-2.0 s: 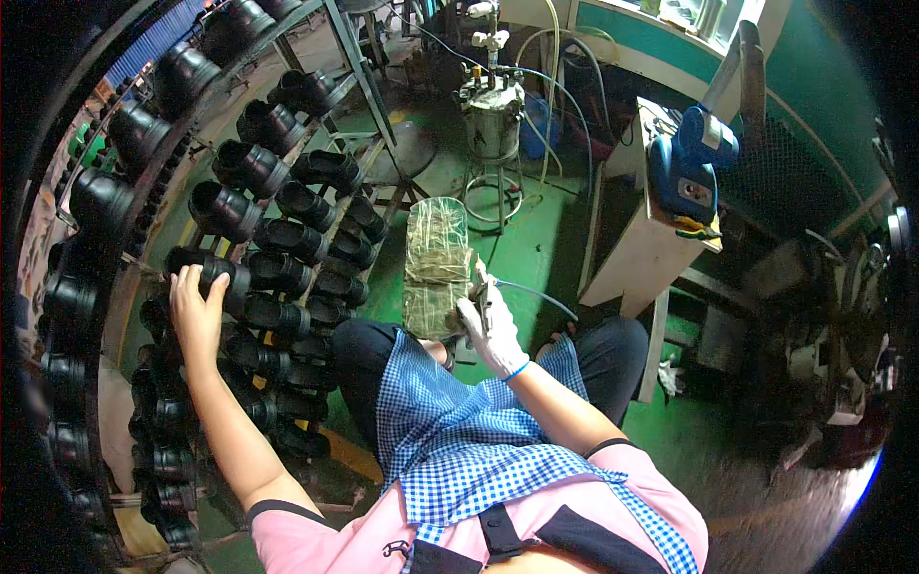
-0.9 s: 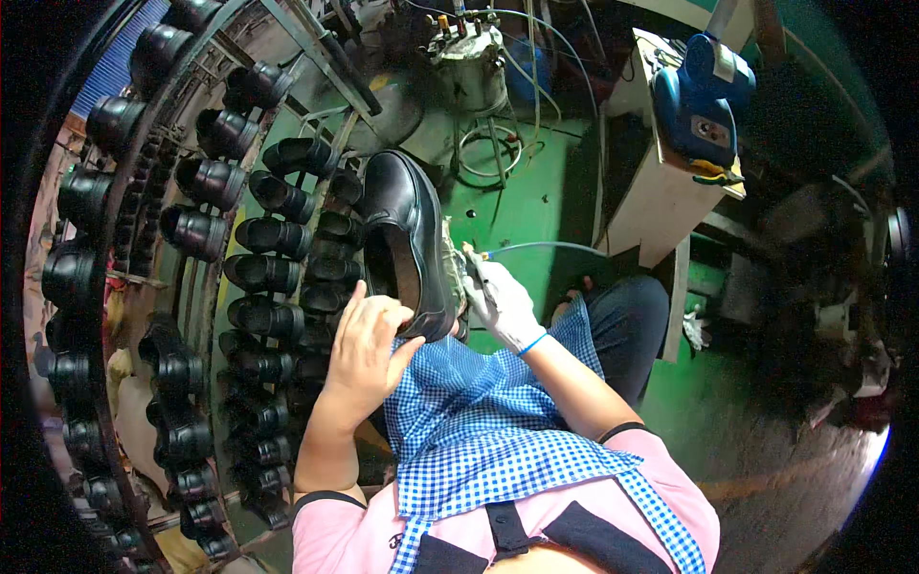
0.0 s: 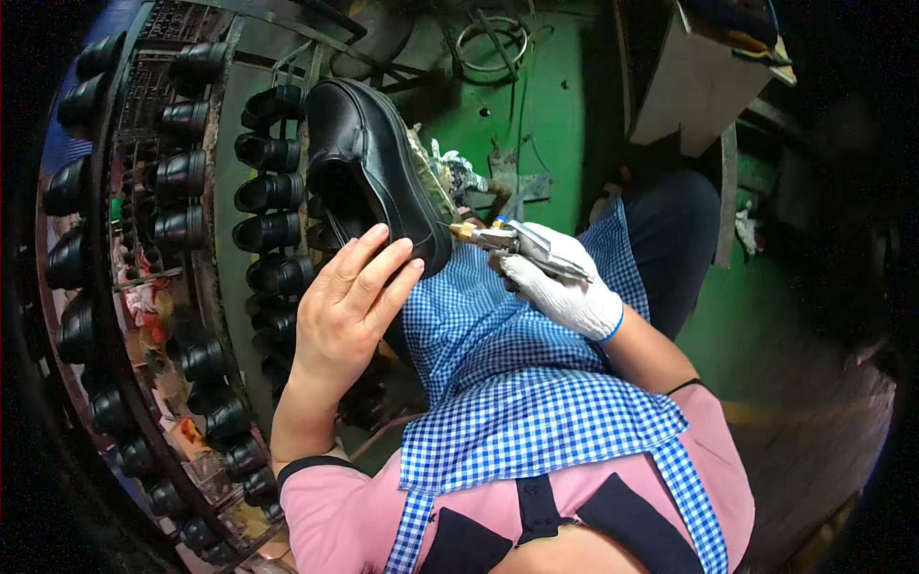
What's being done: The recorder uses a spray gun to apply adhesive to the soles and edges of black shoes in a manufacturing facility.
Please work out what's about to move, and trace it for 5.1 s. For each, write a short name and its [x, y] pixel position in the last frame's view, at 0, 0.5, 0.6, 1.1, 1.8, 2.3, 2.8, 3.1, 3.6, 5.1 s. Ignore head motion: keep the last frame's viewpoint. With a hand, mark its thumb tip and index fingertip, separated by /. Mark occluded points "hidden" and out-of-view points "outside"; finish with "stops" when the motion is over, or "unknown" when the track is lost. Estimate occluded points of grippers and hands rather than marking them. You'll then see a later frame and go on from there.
metal adhesive spray gun: [526, 248] [519, 258] [520, 260] [537, 275] [548, 179] [491, 128] [460, 199] [471, 240] [504, 275] [517, 145]
black leather shoe: [375, 175] [374, 180] [374, 180] [380, 175] [432, 137] [373, 168] [356, 180] [354, 183] [361, 189] [397, 167]
tape-wrapped rotating shoe stand: [431, 179] [431, 179] [431, 178] [439, 164] [422, 171] [412, 175] [409, 140] [410, 155] [407, 158] hidden
left hand: [390, 296]/[417, 262] [391, 292]/[413, 261] [393, 292]/[413, 260] [403, 275]/[426, 240] [456, 144]/[445, 96] [410, 62]/[362, 52] [290, 147]/[275, 129] [330, 279]/[303, 235] [378, 299]/[369, 252] [440, 95]/[405, 59]
right hand: [499, 262]/[498, 253] [493, 281]/[493, 266] [494, 281]/[493, 268] [504, 297]/[516, 283] [512, 194]/[521, 177] [457, 140]/[468, 132] [427, 219]/[436, 194] [440, 258]/[451, 236] [477, 289]/[489, 272] [481, 156]/[492, 140]

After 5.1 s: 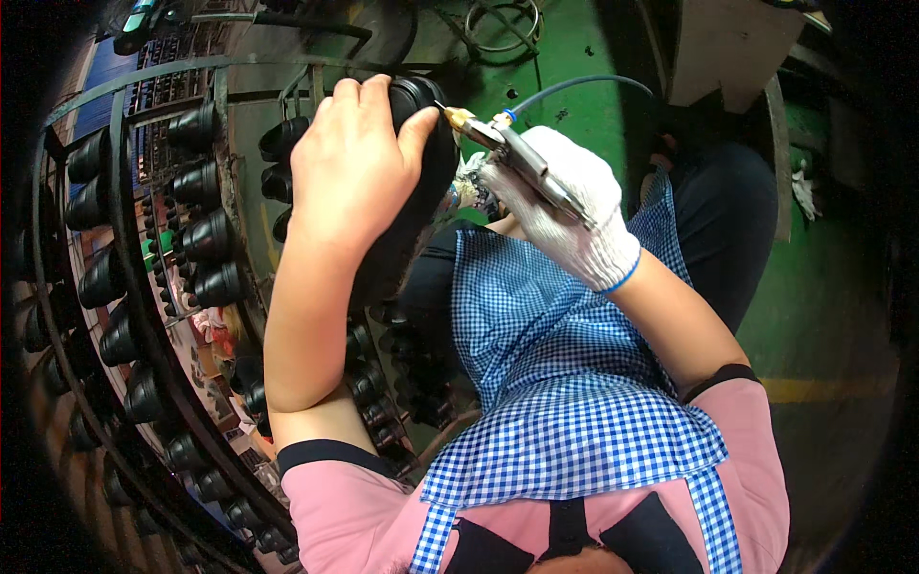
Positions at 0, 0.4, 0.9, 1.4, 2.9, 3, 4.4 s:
metal adhesive spray gun: [523, 158] [484, 172] [475, 209] [471, 235] [542, 279] [556, 252] [504, 216]
black leather shoe: [408, 194] [374, 205] [370, 212] [373, 211] [390, 201] [381, 208] [235, 329]
black leather shoe: [218, 284] [218, 284] [218, 284] [218, 284] [218, 284] [218, 284] [204, 305]
tape-wrapped rotating shoe stand: hidden [423, 243] [427, 229] [429, 216] [451, 204] [432, 189] [432, 189]
left hand: [426, 115]/[378, 84] [387, 92]/[337, 92] [368, 92]/[319, 102] [359, 90]/[314, 105] [335, 99]/[302, 117] [309, 130]/[291, 131] [234, 266]/[214, 272]
right hand: [484, 179]/[492, 158] [450, 188]/[464, 173] [446, 222]/[455, 204] [453, 250]/[455, 227] [506, 298]/[506, 272] [515, 270]/[518, 239] [478, 232]/[470, 160]

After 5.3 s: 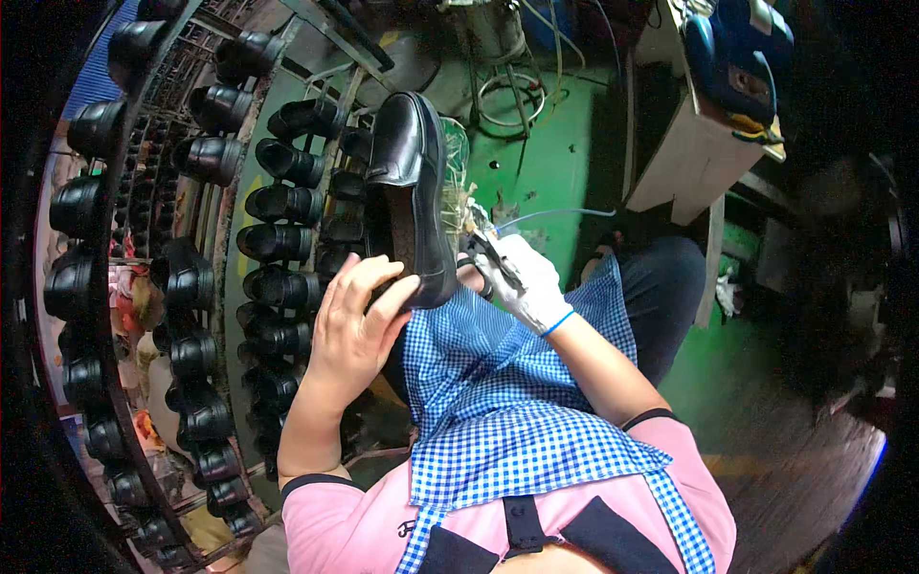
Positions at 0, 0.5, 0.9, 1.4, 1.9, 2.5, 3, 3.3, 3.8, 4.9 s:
metal adhesive spray gun: [494, 258] [499, 234] [511, 268] [516, 317] [526, 323] [555, 315] [553, 221] [516, 189] [494, 245] [534, 323]
black leather shoe: [411, 198] [416, 194] [421, 196] [425, 196] [446, 198] [464, 202] [483, 181] [433, 192] [435, 190] [442, 219]
tape-wrapped rotating shoe stand: [454, 187] [454, 187] [454, 187] [440, 190] [442, 182] [438, 173] [485, 215] [467, 161] [464, 173] [444, 159]
left hand: [405, 314]/[410, 286] [379, 319]/[420, 290] [381, 320]/[417, 295] [385, 317]/[421, 294] [405, 305]/[441, 280] [446, 274]/[489, 225] [483, 159]/[457, 115] [454, 115]/[397, 95] [353, 130]/[334, 124] [407, 335]/[430, 289]
right hand: [478, 266]/[486, 245] [477, 245]/[474, 228] [485, 282]/[488, 271] [486, 334]/[495, 322] [502, 336]/[511, 319] [530, 326]/[543, 305] [520, 226]/[530, 217] [487, 194]/[492, 187] [466, 252]/[479, 240] [511, 336]/[522, 322]

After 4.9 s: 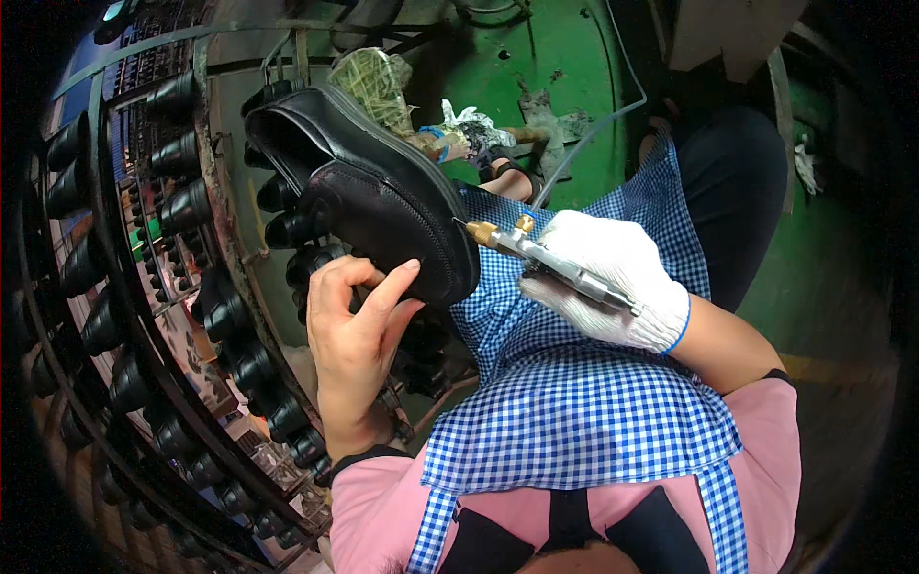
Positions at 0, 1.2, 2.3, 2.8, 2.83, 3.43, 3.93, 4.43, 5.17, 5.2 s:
metal adhesive spray gun: [554, 264] [533, 109] [499, 155] [495, 198] [495, 200] [497, 253] [521, 302] [568, 185] [591, 129] [591, 127]
black leather shoe: [368, 191] [410, 135] [380, 182] [381, 178] [381, 178] [384, 176] [384, 172] [381, 176] [189, 298] [176, 299]
tape-wrapped rotating shoe stand: [376, 98] [466, 147] [453, 125] [451, 106] stops
left hand: [410, 306]/[408, 259] [424, 73]/[372, 37] [393, 42]/[332, 54] [382, 40]/[324, 51] [381, 39]/[323, 50] [373, 39]/[318, 55] [366, 38]/[314, 56] [311, 174]/[283, 158] [250, 330]/[238, 352] [238, 320]/[226, 339]
right hand: [525, 287]/[538, 265] [492, 132]/[501, 113] [462, 165]/[483, 150] [468, 205]/[479, 192] [468, 207]/[479, 195] [478, 264]/[485, 247] [498, 314]/[506, 297] [523, 209]/[532, 165] [560, 134]/[552, 94] [558, 137]/[550, 95]

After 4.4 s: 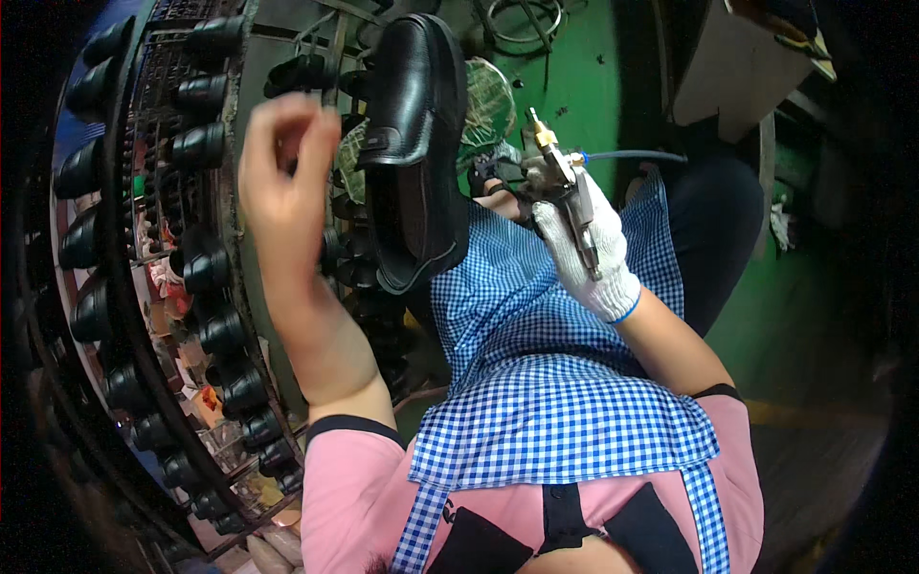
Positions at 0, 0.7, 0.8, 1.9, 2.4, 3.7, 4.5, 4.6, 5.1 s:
metal adhesive spray gun: [570, 197] [596, 153] [596, 151] [539, 154] [574, 183] [523, 157] [520, 177] [528, 186] [563, 231]
black leather shoe: [414, 151] [178, 238] [162, 238] [192, 222] stops
black leather shoe: [194, 146] [194, 146] [194, 146] [194, 146] [194, 146] [225, 161] [394, 143] [393, 145] [394, 150]
tape-wrapped rotating shoe stand: [471, 112] [471, 112] [471, 112] [471, 112] [471, 112] [471, 112] [471, 112] [458, 116] [449, 125]
left hand: [352, 131]/[323, 113] [237, 283]/[216, 307] [226, 271]/[206, 291] [375, 505]/[364, 502] unknown
right hand: [527, 212]/[541, 175] [568, 153]/[566, 119] [566, 155]/[564, 119] [544, 192]/[539, 138] [549, 198]/[547, 158] [492, 182]/[506, 111] [504, 181]/[506, 170] [510, 192]/[504, 181] [531, 248]/[523, 233]

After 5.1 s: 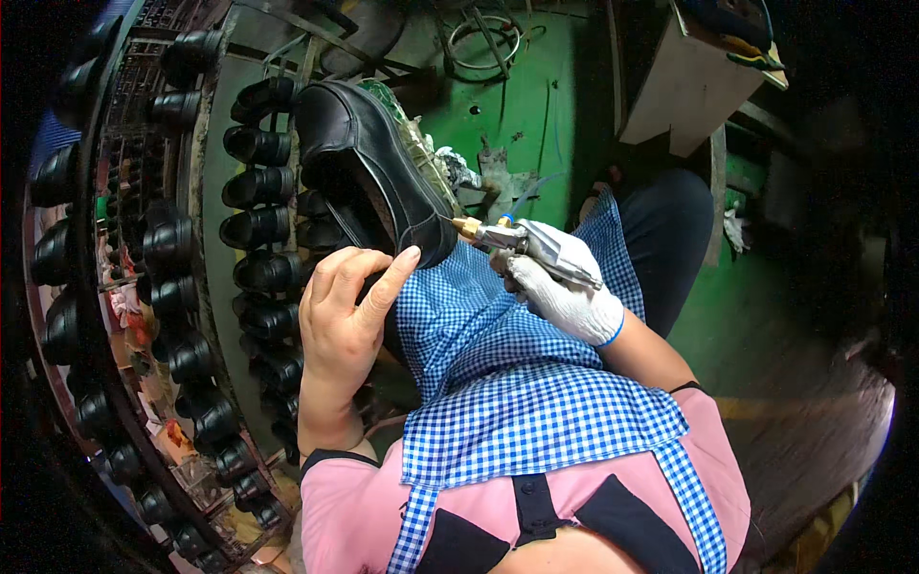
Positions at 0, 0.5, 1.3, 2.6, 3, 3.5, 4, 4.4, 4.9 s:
metal adhesive spray gun: [531, 248] [531, 250] [562, 224] [466, 194] [472, 228] [504, 257] [549, 268] [570, 242] [557, 161]
black leather shoe: [373, 172] [377, 173] [406, 161] [356, 169] [357, 170] [361, 178] [383, 173] [395, 164] [433, 132]
tape-wrapped rotating shoe stand: [419, 151] [412, 148] [443, 136] [413, 123] [430, 130] [409, 115] [402, 106] [386, 104] [453, 195]
left hand: [379, 286]/[414, 251] [383, 280]/[416, 246] [431, 198]/[463, 138] [305, 83]/[284, 74] [308, 253]/[286, 223] [360, 295]/[353, 256] [400, 262]/[428, 204] [434, 221]/[480, 146] [456, 137]/[451, 74]
right hand: [502, 265]/[493, 252] [499, 269]/[498, 250] [520, 240]/[533, 226] [438, 210]/[445, 184] [443, 242]/[456, 229] [473, 278]/[483, 260] [519, 284]/[531, 265] [538, 258]/[549, 235] [521, 171]/[530, 157]

